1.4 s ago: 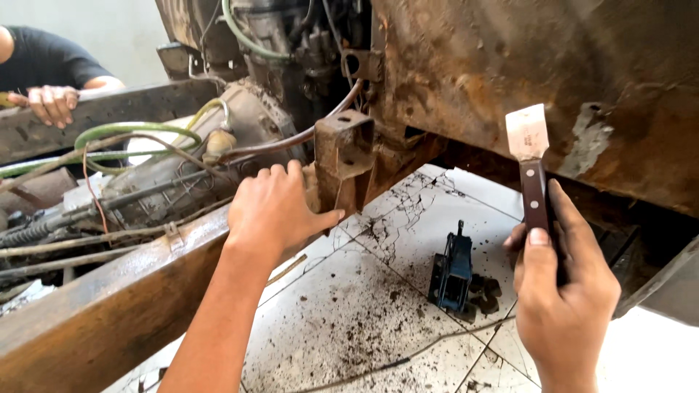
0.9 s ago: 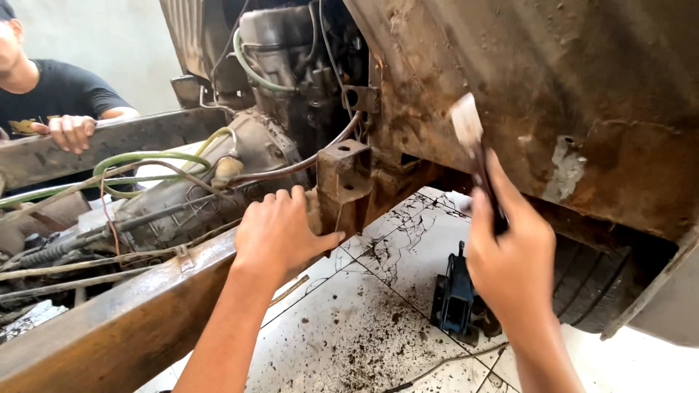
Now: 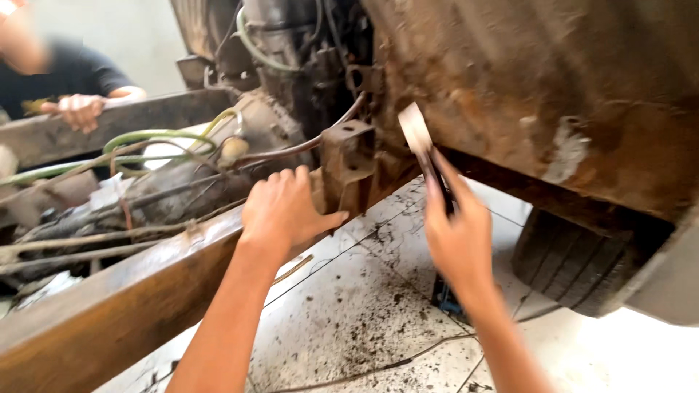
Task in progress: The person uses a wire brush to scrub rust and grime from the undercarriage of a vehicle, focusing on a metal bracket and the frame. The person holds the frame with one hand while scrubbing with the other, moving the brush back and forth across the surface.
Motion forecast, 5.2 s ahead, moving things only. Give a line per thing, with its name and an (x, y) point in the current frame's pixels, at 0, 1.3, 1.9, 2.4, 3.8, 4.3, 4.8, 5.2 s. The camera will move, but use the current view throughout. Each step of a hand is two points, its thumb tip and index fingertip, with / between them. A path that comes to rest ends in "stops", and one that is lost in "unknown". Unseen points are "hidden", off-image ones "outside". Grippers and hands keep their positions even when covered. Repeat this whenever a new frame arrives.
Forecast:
metal scraper with dark wooden handle: (428, 162) (375, 258) (415, 232) (424, 205) (422, 191) (436, 178) (424, 190) (411, 209)
left hand: (346, 221)/(296, 186) (350, 220)/(295, 171) (351, 222)/(296, 171) (349, 220)/(294, 182) (349, 228)/(293, 177) (349, 224)/(296, 191) (349, 224)/(295, 180) (348, 224)/(296, 177)
right hand: (430, 186)/(433, 151) (385, 261)/(374, 263) (414, 238)/(407, 224) (426, 216)/(423, 198) (417, 194)/(418, 182) (428, 175)/(424, 179) (420, 188)/(425, 176) (409, 219)/(413, 202)

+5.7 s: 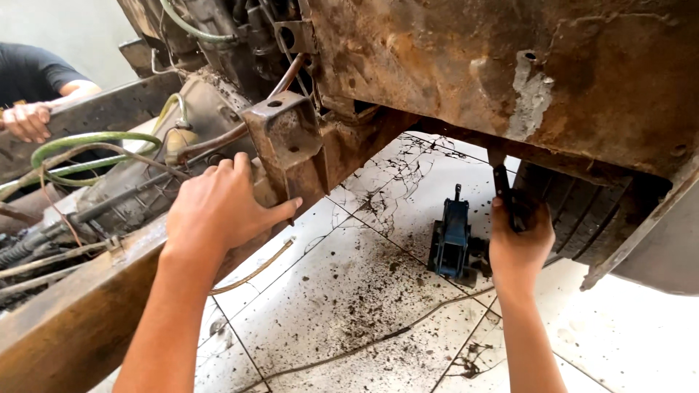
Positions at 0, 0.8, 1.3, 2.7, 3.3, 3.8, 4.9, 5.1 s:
metal scraper with dark wooden handle: (501, 183) (480, 169) (478, 185) (430, 150) (459, 160) (456, 152) (398, 162) (394, 192)
left hand: (301, 210)/(234, 156) (300, 212)/(231, 154) (299, 209)/(230, 154) (302, 207)/(235, 177) (300, 211)/(235, 170) (296, 206)/(235, 178) stops
right hand: (497, 202)/(508, 195) (475, 173)/(483, 167) (478, 201)/(480, 197) (438, 156)/(443, 153) (455, 171)/(459, 162) (461, 166)/(459, 154) (383, 170)/(392, 162) (378, 198)/(389, 184)

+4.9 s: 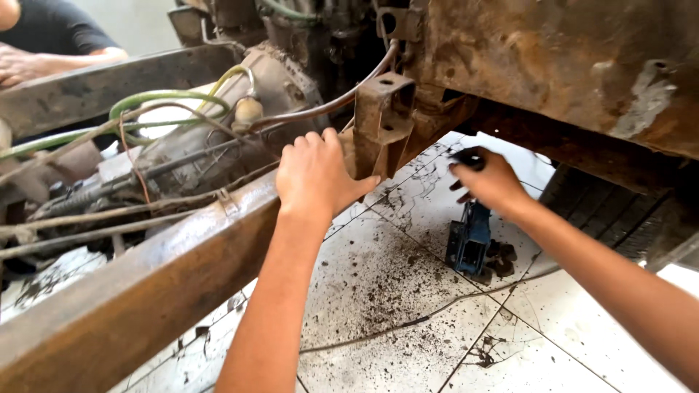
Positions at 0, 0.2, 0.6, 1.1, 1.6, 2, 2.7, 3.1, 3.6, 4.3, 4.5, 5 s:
metal scraper with dark wooden handle: (465, 158) (473, 183) (532, 164) (522, 151) (530, 161) (525, 156) (528, 150) (518, 149) (522, 152) (550, 158) (539, 163) (528, 155)
left hand: (381, 188)/(324, 154) (381, 190)/(319, 155) (379, 193)/(324, 159) (381, 193)/(325, 158) (379, 194)/(325, 159) (379, 194)/(321, 161) (380, 195)/(324, 159) (379, 193)/(323, 161) (384, 196)/(323, 157) (401, 173)/(336, 151) (397, 174)/(336, 148) (395, 172)/(334, 147)
right hand: (453, 164)/(455, 158) (459, 188)/(465, 177) (522, 155)/(521, 157) (517, 155)/(513, 154) (520, 153)/(511, 149) (517, 151)/(515, 145) (516, 153)/(513, 143) (510, 147)/(510, 140) (513, 153)/(509, 146) (543, 168)/(538, 157) (534, 173)/(535, 163) (524, 167)/(527, 147)

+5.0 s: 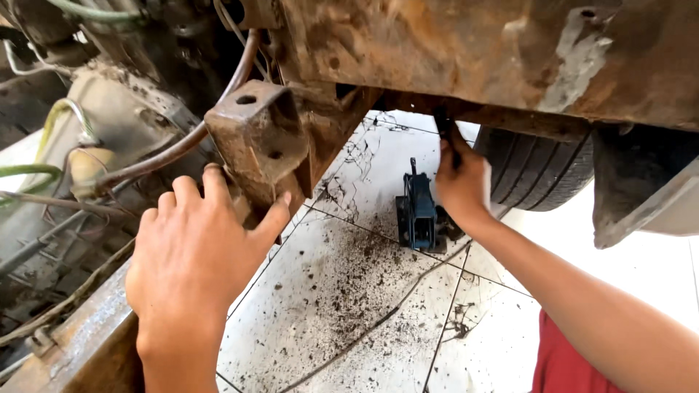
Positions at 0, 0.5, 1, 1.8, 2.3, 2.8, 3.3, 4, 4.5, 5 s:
metal scraper with dark wooden handle: (446, 129) (434, 126) (436, 123) (459, 136) (477, 159) (499, 131) (493, 143) (498, 131) (492, 141) (505, 136)
left hand: (290, 202)/(205, 185) (288, 205)/(208, 199) (287, 206)/(208, 207) (294, 207)/(218, 211) (292, 199)/(214, 189) (297, 205)/(216, 196) (294, 198)/(212, 201) (296, 202)/(212, 195) (298, 198)/(215, 200) (295, 194)/(216, 188)
right hand: (445, 143)/(444, 119) (431, 133)/(422, 138) (433, 138)/(428, 129) (454, 142)/(449, 130) (470, 161)/(478, 140) (493, 139)/(478, 145) (488, 149)/(491, 131) (492, 124)/(477, 139) (491, 150)/(473, 159) (503, 139)/(490, 148)

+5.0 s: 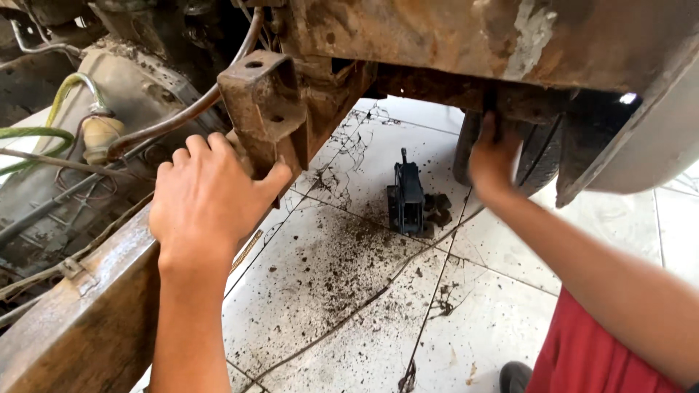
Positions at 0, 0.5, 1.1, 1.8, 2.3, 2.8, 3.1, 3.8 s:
metal scraper with dark wooden handle: (490, 109) (489, 101) (479, 99) (428, 114) (411, 96) (449, 114) (448, 113) (456, 111)
right hand: (488, 112)/(477, 122) (484, 105)/(470, 111) (480, 88)/(468, 101) (435, 123)/(426, 129) (424, 129)/(420, 91) (450, 128)/(448, 105) (448, 130)/(450, 102) (455, 120)/(453, 97)

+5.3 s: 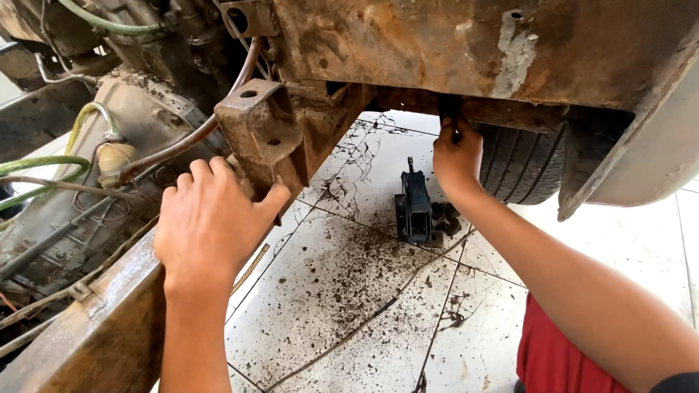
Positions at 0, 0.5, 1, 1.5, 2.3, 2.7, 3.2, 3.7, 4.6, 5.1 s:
metal scraper with dark wooden handle: (451, 118) (453, 111) (471, 134) (474, 127) (461, 126) (463, 135) (379, 188) (573, 25) (520, 40) (508, 105)
left hand: (288, 190)/(218, 189) (285, 186)/(218, 184) (281, 188)/(210, 186) (285, 188)/(212, 179) (285, 189)/(214, 181) (288, 189)/(215, 180) (286, 188)/(216, 190) (290, 199)/(215, 172) (292, 199)/(214, 165) (288, 201)/(207, 165)
right hand: (447, 120)/(437, 117) (448, 115)/(444, 100) (469, 149)/(462, 144) (473, 156)/(466, 138) (458, 129)/(453, 125) (457, 139)/(454, 131) (390, 208)/(385, 184) (543, 31)/outside outside outside

